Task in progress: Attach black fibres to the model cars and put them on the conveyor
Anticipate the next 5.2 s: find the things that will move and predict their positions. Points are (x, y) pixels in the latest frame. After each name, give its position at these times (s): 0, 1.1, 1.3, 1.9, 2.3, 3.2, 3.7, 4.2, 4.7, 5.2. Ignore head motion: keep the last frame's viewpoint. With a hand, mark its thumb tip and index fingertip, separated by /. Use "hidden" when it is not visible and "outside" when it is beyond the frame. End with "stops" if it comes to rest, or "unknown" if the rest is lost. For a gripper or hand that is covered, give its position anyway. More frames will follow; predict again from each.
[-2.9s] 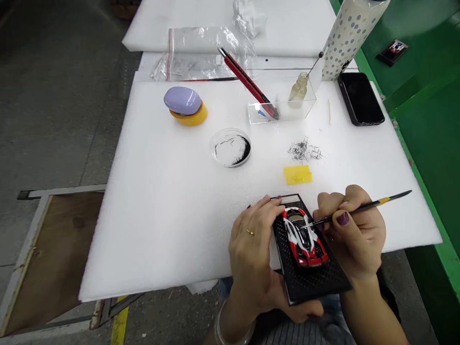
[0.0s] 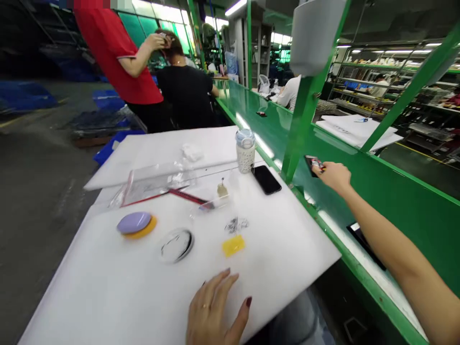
red and white model car on black base: (315, 166) (233, 308) (234, 309) (236, 308) (235, 307) (217, 305) stops
black tweezers with yellow band: hidden (240, 190) (267, 248) (268, 268) (273, 245) (252, 195) (242, 196) (240, 204) (238, 204) (237, 207)
thin glue needle with black knob: (223, 182) (219, 184) (247, 268) (255, 275) (252, 243) (218, 183) stops
left hand: (240, 295)/(236, 277) outside/(219, 284) outside/(219, 284) outside/(221, 283) outside/(221, 284) outside/(214, 278) outside/(217, 280) outside/(216, 279) outside/(217, 279) outside/(217, 279)
right hand: (317, 168)/(324, 174) (222, 176)/(230, 185) (245, 232)/(260, 243) (249, 258)/(261, 272) (252, 228)/(261, 239) (226, 196)/(231, 190) (232, 206)/(237, 202) (231, 219)/(237, 213) (226, 219)/(232, 214) (227, 222)/(231, 217)

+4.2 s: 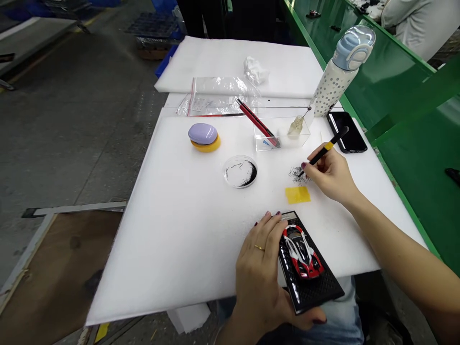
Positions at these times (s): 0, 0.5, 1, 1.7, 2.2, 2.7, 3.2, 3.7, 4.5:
black tweezers with yellow band: (322, 152) (319, 152) (317, 154) (347, 183) (347, 203) (370, 227) (358, 249) (357, 251) (358, 253)
left hand: (331, 332)/(287, 223) (332, 326)/(287, 223) (330, 334)/(287, 223) (332, 335)/(287, 224) (330, 331)/(287, 224) (334, 332)/(288, 224) (326, 317)/(287, 224) (315, 285)/(286, 222) (314, 284)/(286, 224)
right hand: (303, 167)/(312, 162) (298, 165)/(307, 161) (297, 169)/(306, 165) (313, 186)/(327, 187) (318, 203)/(333, 207) (340, 225)/(354, 228) (332, 248)/(346, 252) (332, 250)/(346, 254) (333, 252)/(346, 255)

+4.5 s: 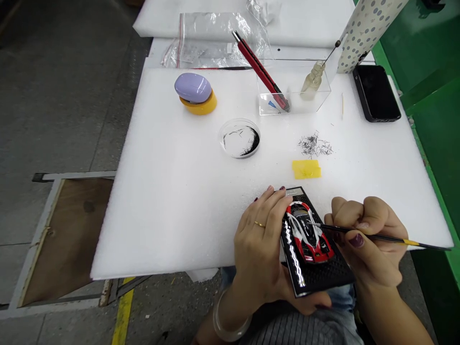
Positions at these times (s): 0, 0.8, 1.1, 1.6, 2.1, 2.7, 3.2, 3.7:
red and white model car on black base: (311, 238) (311, 237) (311, 237) (312, 237) (338, 237) (347, 228) outside outside
black tweezers with yellow band: (382, 239) (383, 239) (383, 239) (384, 239) (441, 276) (416, 262) outside outside
left hand: (322, 268)/(292, 200) (319, 267)/(292, 200) (318, 266)/(292, 200) (316, 263)/(293, 201) (392, 299)/(315, 203) (372, 255)/(330, 208) (346, 247)/(343, 232) (323, 271)/(338, 266)
right hand: (347, 235)/(364, 239) (346, 233)/(363, 239) (347, 234)/(363, 239) (349, 237)/(365, 240) (409, 244)/(373, 225) (378, 240)/(404, 246) outside outside

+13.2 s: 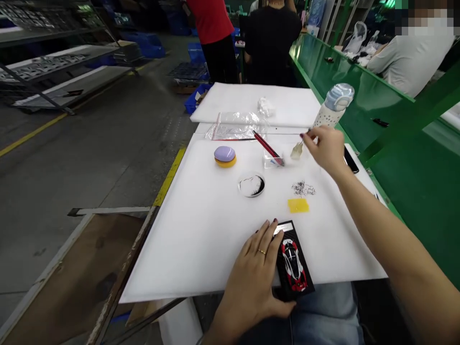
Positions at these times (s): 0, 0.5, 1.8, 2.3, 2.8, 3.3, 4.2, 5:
red and white model car on black base: (293, 261) (289, 255) (293, 258) (295, 259) (296, 258) (298, 254) (301, 236) (302, 235)
black tweezers with yellow band: (377, 196) (377, 196) hidden hidden (404, 212) (346, 168) stops
thin glue needle with black knob: (304, 138) (316, 240) (302, 139) (297, 136) stops
left hand: (288, 305)/(282, 232) (292, 299)/(281, 231) (289, 294)/(282, 232) (289, 292)/(282, 232) (290, 292)/(282, 232) (293, 298)/(281, 232) (306, 308)/(281, 231) (305, 313)/(281, 232)
right hand: (303, 131)/(306, 140) (320, 221)/(329, 241) (303, 136)/(304, 139) (373, 209)/(365, 191) (382, 197)/(367, 194) (322, 172)/(320, 180) (317, 182)/(325, 183) (318, 179)/(327, 183)

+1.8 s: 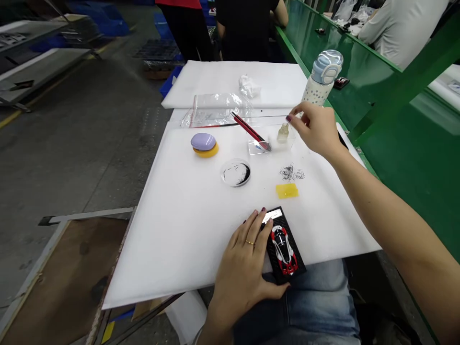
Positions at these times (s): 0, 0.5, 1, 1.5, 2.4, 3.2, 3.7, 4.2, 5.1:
red and white model car on black base: (282, 246) (285, 247) (285, 246) (286, 243) (287, 224) (287, 224) (284, 227) (279, 227) (274, 215)
black tweezers with yellow band: hidden hidden (395, 189) (336, 148) (330, 152) (333, 151) (334, 153) (323, 183) (327, 211)
left hand: (283, 278)/(272, 221) (283, 277)/(272, 221) (284, 277)/(272, 221) (286, 283)/(271, 221) (297, 295)/(271, 220) (295, 299)/(271, 221) (297, 303)/(271, 220) (301, 304)/(271, 218) (283, 258)/(272, 212)
right hand: (289, 116)/(291, 119) (364, 189)/(356, 171) (374, 176)/(359, 174) (311, 154)/(310, 163) (307, 165)/(315, 166) (309, 163)/(318, 166) (309, 160)/(321, 168) (292, 194)/(308, 195) (307, 210)/(317, 223)

